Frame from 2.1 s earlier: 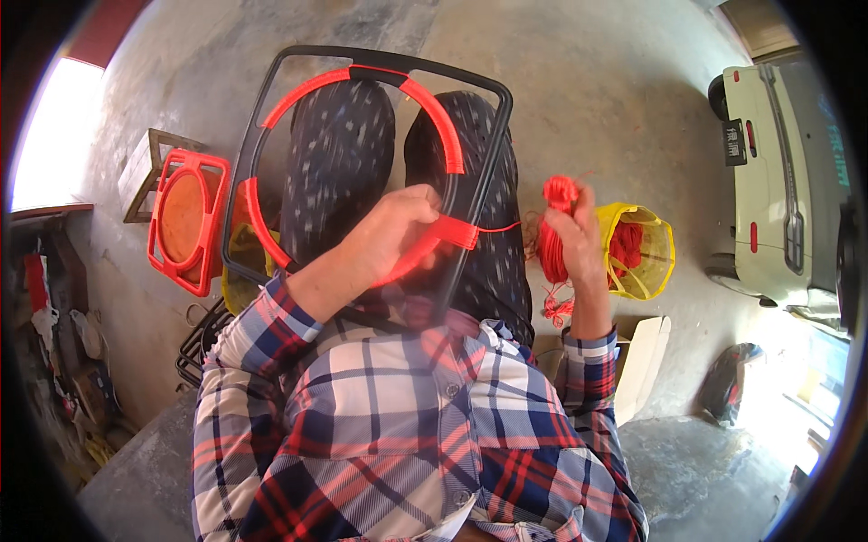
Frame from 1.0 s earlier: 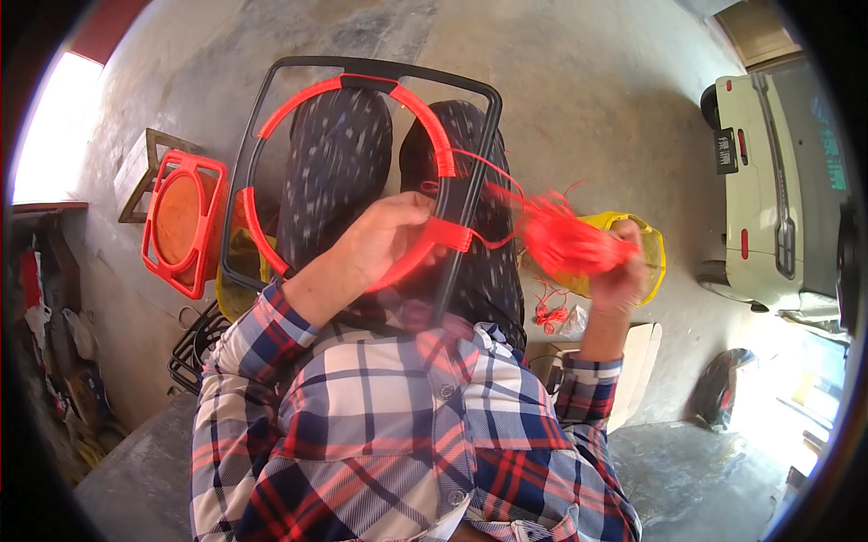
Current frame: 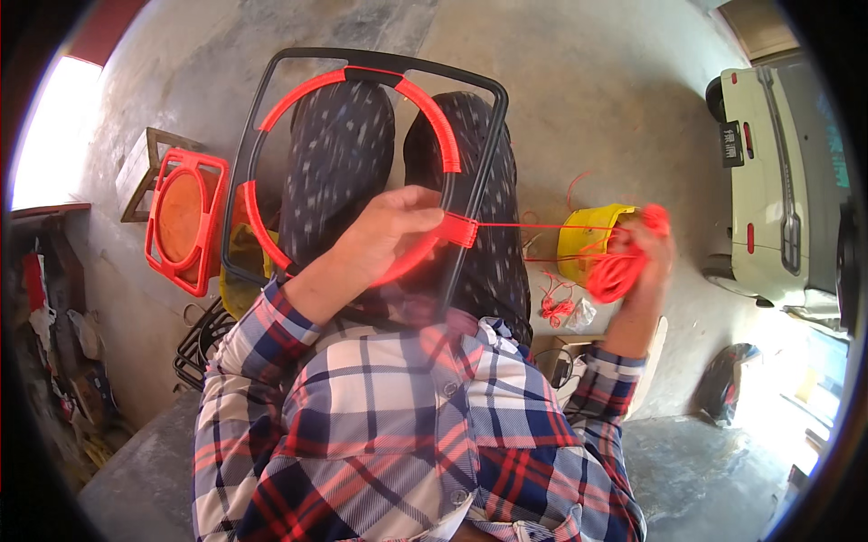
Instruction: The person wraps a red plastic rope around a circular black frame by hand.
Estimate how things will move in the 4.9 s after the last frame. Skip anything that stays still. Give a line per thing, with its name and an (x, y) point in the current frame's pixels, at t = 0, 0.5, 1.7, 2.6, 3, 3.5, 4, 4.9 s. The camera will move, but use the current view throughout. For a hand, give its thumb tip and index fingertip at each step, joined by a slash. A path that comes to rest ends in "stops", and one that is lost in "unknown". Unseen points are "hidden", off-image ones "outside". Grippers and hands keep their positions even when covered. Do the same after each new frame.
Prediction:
bundle of red plastic rope: (627, 257) (560, 270) (597, 284) (611, 269) (574, 299) (433, 195) (429, 179) (674, 279)
left hand: (440, 206)/(451, 209) (427, 179)/(461, 195) (421, 184)/(430, 168) (435, 198)/(465, 200) (423, 206)/(456, 202) (418, 185)/(434, 156) (435, 218)/(455, 205) (424, 197)/(443, 185)
right hand: (641, 233)/(639, 213) (568, 281)/(568, 244) (612, 259)/(599, 264) (620, 244)/(616, 250) (581, 276)/(580, 275) (452, 192)/(449, 157) (475, 228)/(489, 194) (712, 270)/(702, 246)

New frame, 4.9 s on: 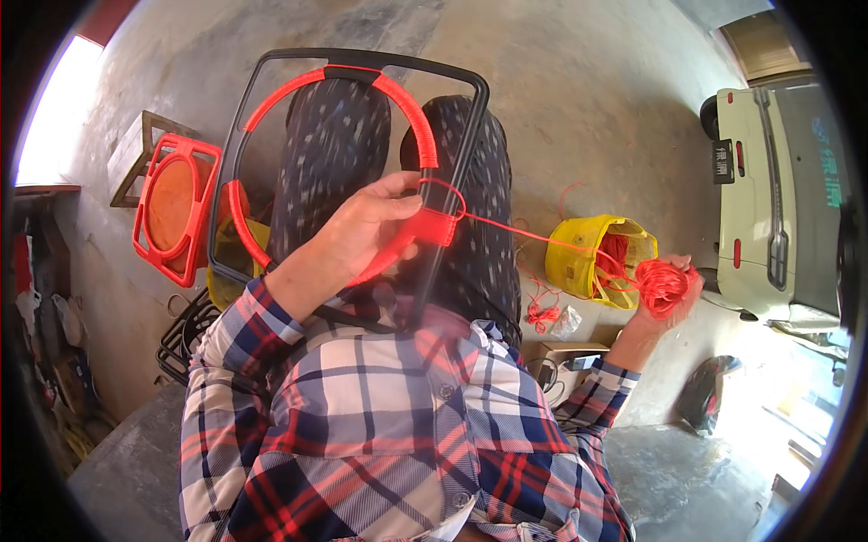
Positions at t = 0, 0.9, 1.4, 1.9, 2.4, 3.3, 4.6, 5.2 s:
bundle of red plastic rope: (660, 286) (479, 372) (483, 240) (482, 193) (529, 232) (609, 273) (442, 188) (520, 265)
left hand: (418, 198)/(437, 186) (441, 213)/(426, 182) (405, 175)/(432, 192) (407, 204)/(416, 207) (421, 194)/(452, 181) (407, 203)/(434, 200) (419, 219)/(439, 207) (431, 206)/(450, 190)
right hand: (698, 278)/(689, 255) (504, 403)/(462, 358) (487, 210)/(495, 171) (521, 198)/(528, 164) (514, 219)/(514, 212) (617, 252)/(611, 245) (477, 232)/(489, 195) (517, 228)/(529, 212)

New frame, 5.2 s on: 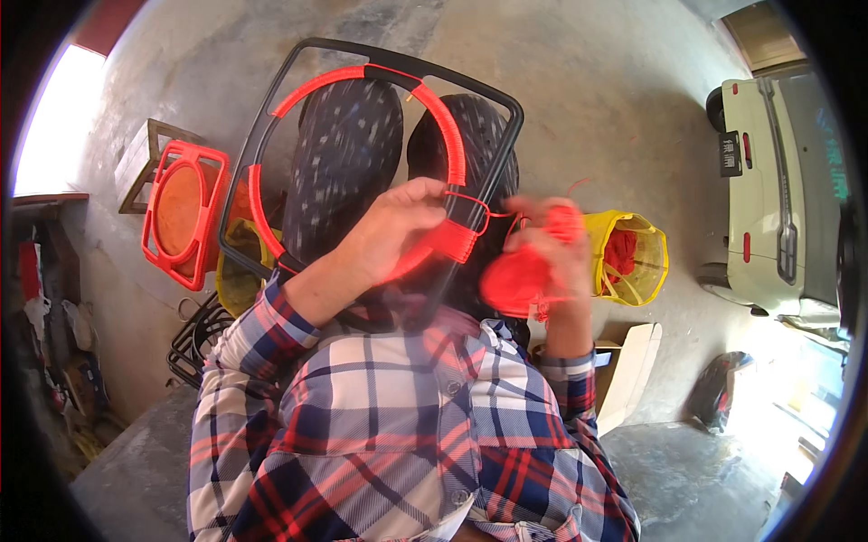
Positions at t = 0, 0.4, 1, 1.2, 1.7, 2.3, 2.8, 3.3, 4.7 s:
bundle of red plastic rope: (532, 264) (543, 268) (551, 274) (496, 278) (437, 198) (642, 247) (555, 271) (548, 285) (657, 263)
left hand: (442, 206)/(460, 190) (446, 214)/(443, 213) (420, 181)/(447, 193) (441, 179)/(474, 198) (424, 222)/(428, 178) (422, 169)/(440, 162) (433, 197)/(467, 194) (429, 213)/(465, 200) (430, 198)/(455, 192)
right hand: (528, 227)/(540, 211) (530, 241)/(541, 213) (550, 290)/(544, 254) (472, 256)/(481, 206) (430, 211)/(436, 164) (678, 241)/(668, 243) (542, 240)/(539, 246) (538, 261)/(536, 265) (699, 268)/(688, 250)

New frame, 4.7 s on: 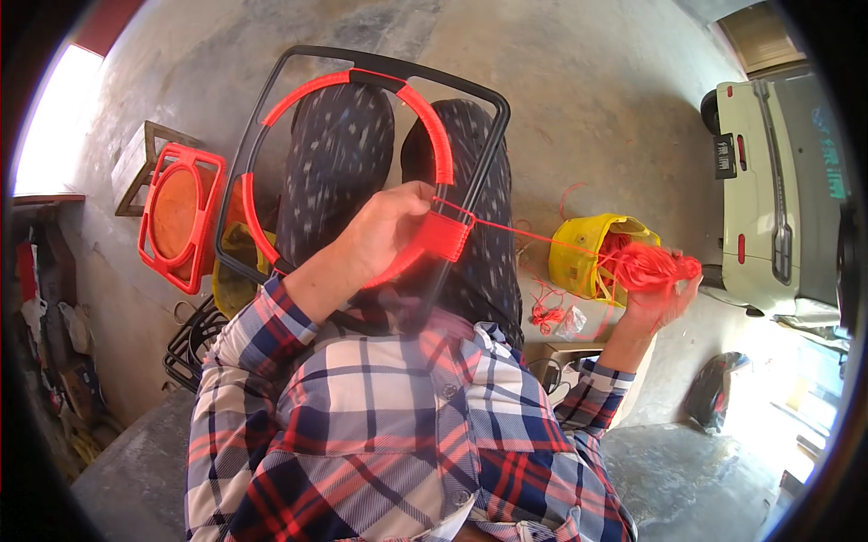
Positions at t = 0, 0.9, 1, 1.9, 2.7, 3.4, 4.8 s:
bundle of red plastic rope: (651, 267) (690, 287) (691, 294) (438, 189) (593, 263) (534, 259) (638, 279)
left hand: (424, 203)/(449, 197) (425, 187)/(451, 204) (425, 185)/(452, 203) (408, 204)/(412, 173) (423, 180)/(456, 176) (428, 211)/(456, 207) (434, 206)/(455, 192)
right hand: (693, 272)/(682, 254) (708, 282)/(701, 271) (708, 284)/(707, 267) (430, 205)/(438, 161) (598, 246)/(587, 224) (523, 238)/(524, 238) (667, 266)/(660, 247)

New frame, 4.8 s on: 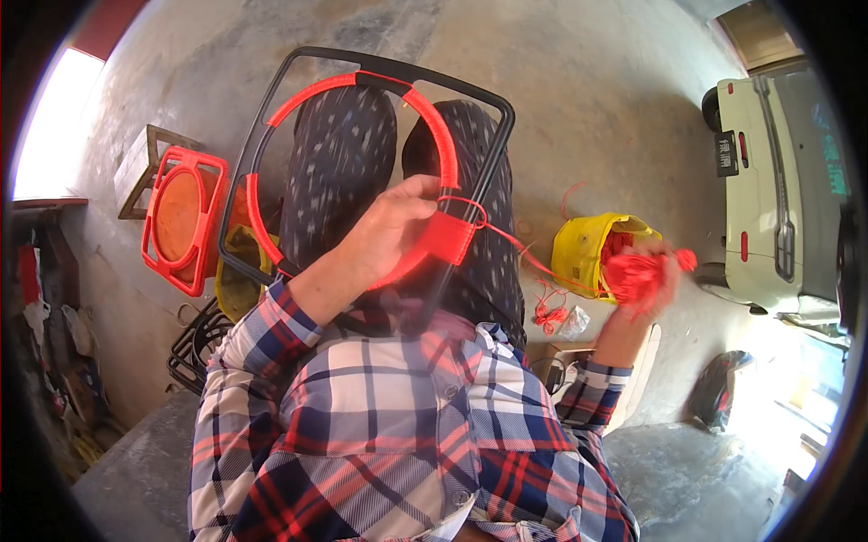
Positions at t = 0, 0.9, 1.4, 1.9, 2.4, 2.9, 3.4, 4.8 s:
bundle of red plastic rope: (640, 276) (690, 297) (497, 271) (491, 170) (643, 266) (541, 252) (551, 295) (652, 276)
left hand: (435, 206)/(457, 192) (430, 185)/(456, 196) (431, 176)/(465, 188) (414, 206)/(413, 170) (421, 166)/(443, 160) (424, 196)/(461, 194) (430, 205)/(462, 196) (428, 202)/(446, 190)
right hand: (668, 263)/(662, 245) (707, 283)/(701, 274) (482, 233)/(507, 166) (495, 186)/(507, 150) (676, 255)/(672, 254) (519, 243)/(522, 245) (542, 280)/(542, 288) (693, 277)/(683, 250)

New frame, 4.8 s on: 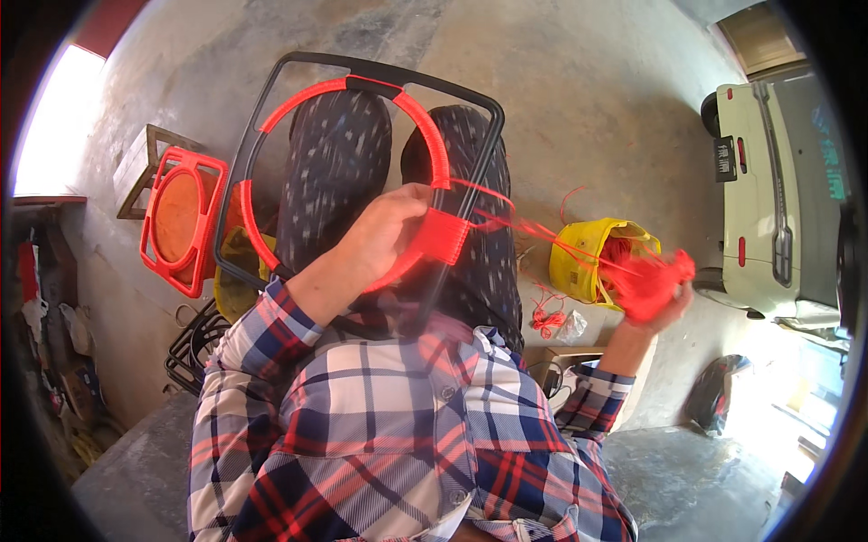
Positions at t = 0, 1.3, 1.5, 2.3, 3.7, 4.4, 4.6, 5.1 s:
bundle of red plastic rope: (648, 282) (488, 235) (473, 223) (631, 259) (470, 189) (482, 194) (631, 260) (501, 246)
left hand: (425, 206)/(444, 195) (421, 169)/(464, 205) (402, 177)/(427, 182) (429, 191)/(454, 184) (404, 173)/(438, 165) (424, 222)/(446, 207) (419, 208)/(441, 204) (424, 208)/(448, 203)
right hand: (689, 283)/(680, 257) (475, 237)/(475, 203) (495, 216)/(500, 189) (659, 242)/(644, 226) (483, 209)/(486, 175) (514, 228)/(518, 206) (671, 276)/(667, 248) (488, 230)/(497, 224)

